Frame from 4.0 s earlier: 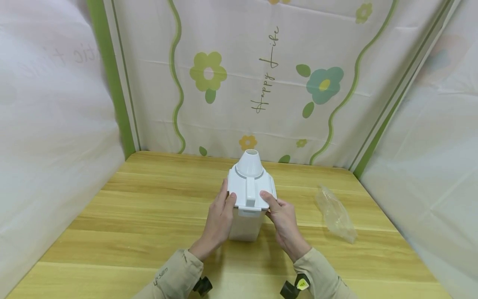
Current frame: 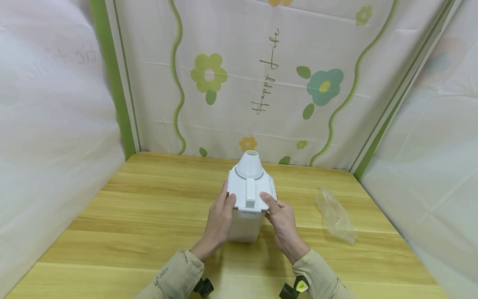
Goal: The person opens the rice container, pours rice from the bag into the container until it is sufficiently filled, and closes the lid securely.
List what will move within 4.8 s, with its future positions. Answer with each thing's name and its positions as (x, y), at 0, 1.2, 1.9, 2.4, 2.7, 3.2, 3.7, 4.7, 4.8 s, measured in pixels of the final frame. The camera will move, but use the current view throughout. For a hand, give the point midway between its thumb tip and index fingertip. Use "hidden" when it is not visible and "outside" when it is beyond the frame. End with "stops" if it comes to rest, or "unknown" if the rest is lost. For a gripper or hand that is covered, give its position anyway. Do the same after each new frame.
right hand: (259, 199) (259, 199) (261, 199) (261, 198) (262, 200) (262, 200) (266, 195) (269, 189) (268, 189)

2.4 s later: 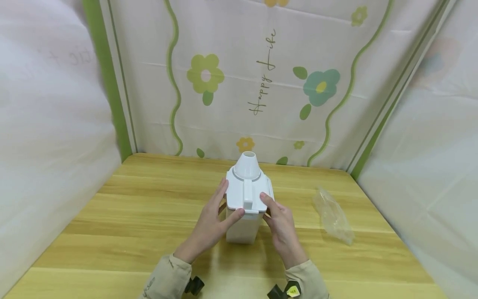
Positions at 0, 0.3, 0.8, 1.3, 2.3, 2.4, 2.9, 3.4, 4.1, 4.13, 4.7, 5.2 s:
right hand: (259, 199) (259, 201) (260, 201) (264, 196) (266, 189) (266, 190) (264, 190) stops

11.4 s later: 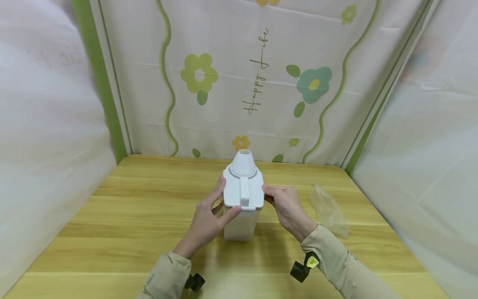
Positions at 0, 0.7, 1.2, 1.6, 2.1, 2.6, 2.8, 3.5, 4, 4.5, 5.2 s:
right hand: (261, 188) (261, 188) (261, 187) (263, 186) (257, 198) (256, 198) (256, 198) (257, 195) (258, 193) (258, 191) (258, 189)

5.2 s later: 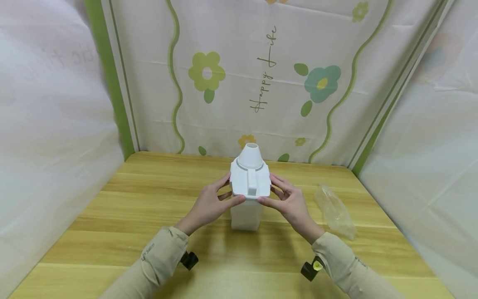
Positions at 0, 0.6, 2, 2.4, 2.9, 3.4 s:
white lidded rice container: (249, 187) (249, 184) (251, 179) stops
left hand: (238, 184) (238, 181) (240, 175) stops
right hand: (264, 188) (264, 184) (264, 178) stops

